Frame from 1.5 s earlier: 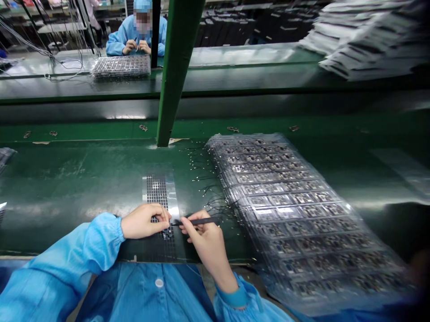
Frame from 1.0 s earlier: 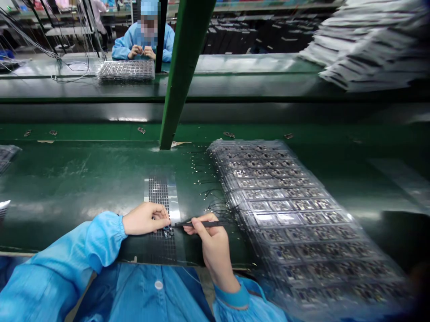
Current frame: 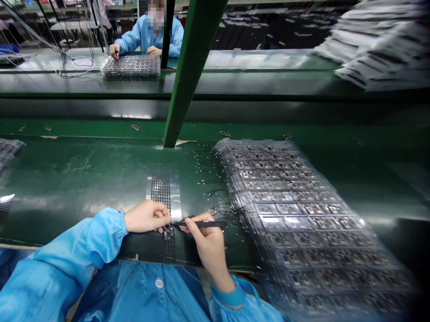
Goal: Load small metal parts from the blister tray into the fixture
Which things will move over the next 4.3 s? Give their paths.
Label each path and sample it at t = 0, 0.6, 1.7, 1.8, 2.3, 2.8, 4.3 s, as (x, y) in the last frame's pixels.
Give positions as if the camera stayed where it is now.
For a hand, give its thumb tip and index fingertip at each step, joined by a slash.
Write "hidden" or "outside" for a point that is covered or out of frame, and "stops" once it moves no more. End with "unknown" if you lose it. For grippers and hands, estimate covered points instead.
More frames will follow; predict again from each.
black tweezers: (200, 224) (200, 222) (199, 223) (199, 223) (195, 215) (184, 208) (181, 201)
small dark metal part: (168, 230) (168, 231) (168, 231) (168, 230) (167, 217) (164, 214) (132, 135)
left hand: (172, 222)/(168, 223) (174, 222)/(168, 223) (173, 222)/(167, 224) (172, 222)/(168, 223) (168, 209)/(166, 213) (163, 208)/(168, 208) (135, 135)/(134, 132)
right hand: (185, 217)/(190, 223) (186, 217)/(191, 223) (185, 217)/(189, 223) (184, 217)/(190, 223) (186, 208)/(181, 202) (167, 210)/(172, 206) (170, 197)/(164, 193)

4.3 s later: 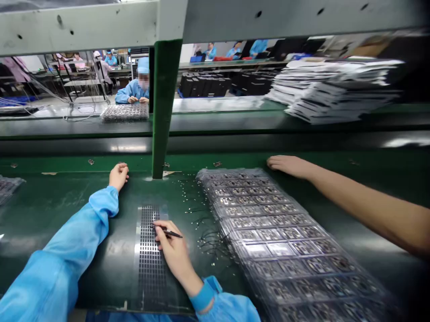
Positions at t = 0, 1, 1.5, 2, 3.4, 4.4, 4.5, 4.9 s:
black tweezers: (168, 233) hidden hidden hidden (170, 232) (178, 232) (191, 233) (193, 269)
small dark metal part: hidden hidden hidden (251, 191) (154, 230) (153, 232) (149, 238) (158, 270)
left hand: (127, 169)/(127, 165) (247, 200)/(245, 203) (248, 205)/(242, 199) (243, 187)/(246, 191) (153, 227)/(154, 229) (152, 228)/(152, 231) (152, 231)/(151, 234) (160, 263)/(161, 267)

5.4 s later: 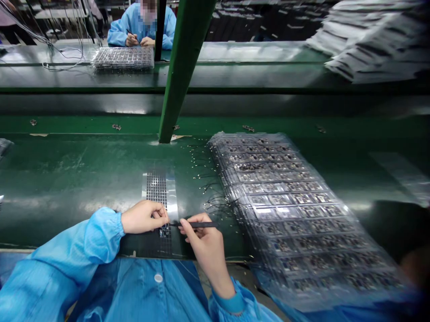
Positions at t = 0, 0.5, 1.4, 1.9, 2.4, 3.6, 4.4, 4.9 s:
black tweezers: (195, 224) (195, 224) (196, 223) (195, 223) (196, 223) (189, 215) stops
small dark metal part: (165, 230) (165, 230) (164, 229) (165, 230) (165, 229) (166, 221) (170, 222) (160, 192)
left hand: (167, 221)/(166, 224) (167, 220)/(167, 223) (169, 219)/(165, 221) (169, 218)/(166, 220) (169, 221)/(166, 221) (169, 215)/(169, 219) (170, 217)/(174, 211) (162, 185)/(163, 185)
right hand: (181, 219)/(186, 225) (181, 219)/(186, 226) (184, 216)/(187, 222) (183, 217)/(186, 223) (183, 217)/(187, 223) (171, 218)/(175, 214) (171, 219)/(180, 212) unknown

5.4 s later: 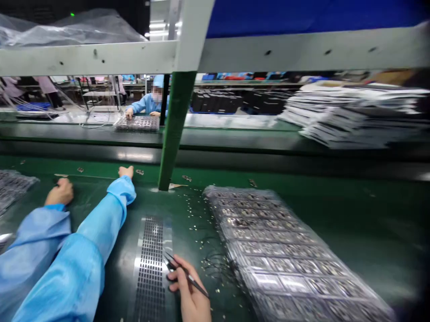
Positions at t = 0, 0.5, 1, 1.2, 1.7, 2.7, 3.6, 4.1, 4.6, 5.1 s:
black tweezers: (187, 276) (194, 277) (201, 284) (206, 288) (169, 263) (177, 259) (180, 261) (199, 276) (191, 291) (189, 292)
small dark metal part: hidden hidden (268, 193) hidden hidden (161, 252) (158, 265) (153, 259) (156, 287) (156, 289)
right hand: (180, 267)/(174, 257) (189, 266)/(177, 258) (197, 272)/(182, 257) (198, 273)/(189, 254) (154, 269)/(159, 256) (156, 259)/(167, 251) (161, 257)/(170, 255) (191, 265)/(181, 259) (178, 280)/(183, 287) (175, 281)/(183, 293)

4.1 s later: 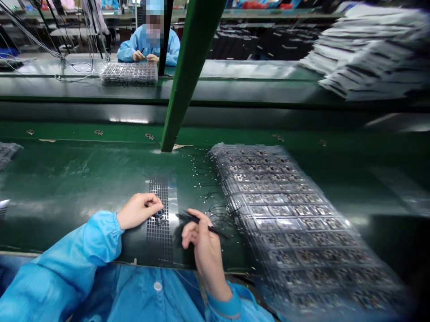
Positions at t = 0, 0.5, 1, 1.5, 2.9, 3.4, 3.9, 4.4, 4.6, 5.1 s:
black tweezers: (205, 224) (197, 236) (195, 237) (199, 236) (196, 232) (196, 232) (196, 232) (192, 222) (192, 223) (194, 225)
small dark metal part: (160, 215) (164, 236) (164, 237) (164, 237) (165, 234) (166, 234) (167, 234) (166, 223) (168, 223) (172, 227)
left hand: (164, 208)/(161, 212) (169, 226)/(167, 230) (169, 226)/(166, 229) (169, 226)/(166, 229) (171, 223)/(166, 227) (171, 223)/(166, 227) (169, 224)/(166, 228) (169, 214)/(167, 220) (170, 215)/(167, 221) (171, 222)/(174, 223)
right hand: (198, 217)/(186, 213) (185, 229)/(188, 233) (182, 230)/(188, 237) (185, 229)/(189, 236) (184, 224)/(189, 230) (184, 225)/(189, 230) (184, 224)/(188, 231) (187, 218)/(179, 210) (176, 220)/(176, 213) (177, 224)/(183, 218)

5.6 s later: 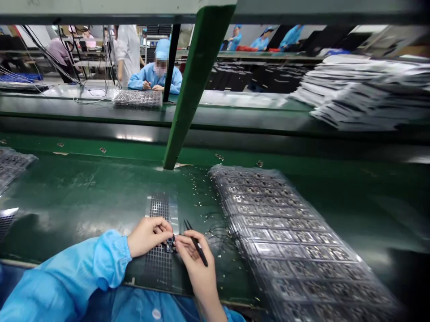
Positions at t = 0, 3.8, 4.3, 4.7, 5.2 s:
black tweezers: (196, 243) hidden hidden hidden (201, 253)
small dark metal part: hidden hidden hidden (270, 182) (185, 209)
left hand: (173, 234)/(171, 235) (260, 192)/(254, 186) (255, 189)/(254, 187) (268, 180)/(273, 182) (183, 204)/(186, 204)

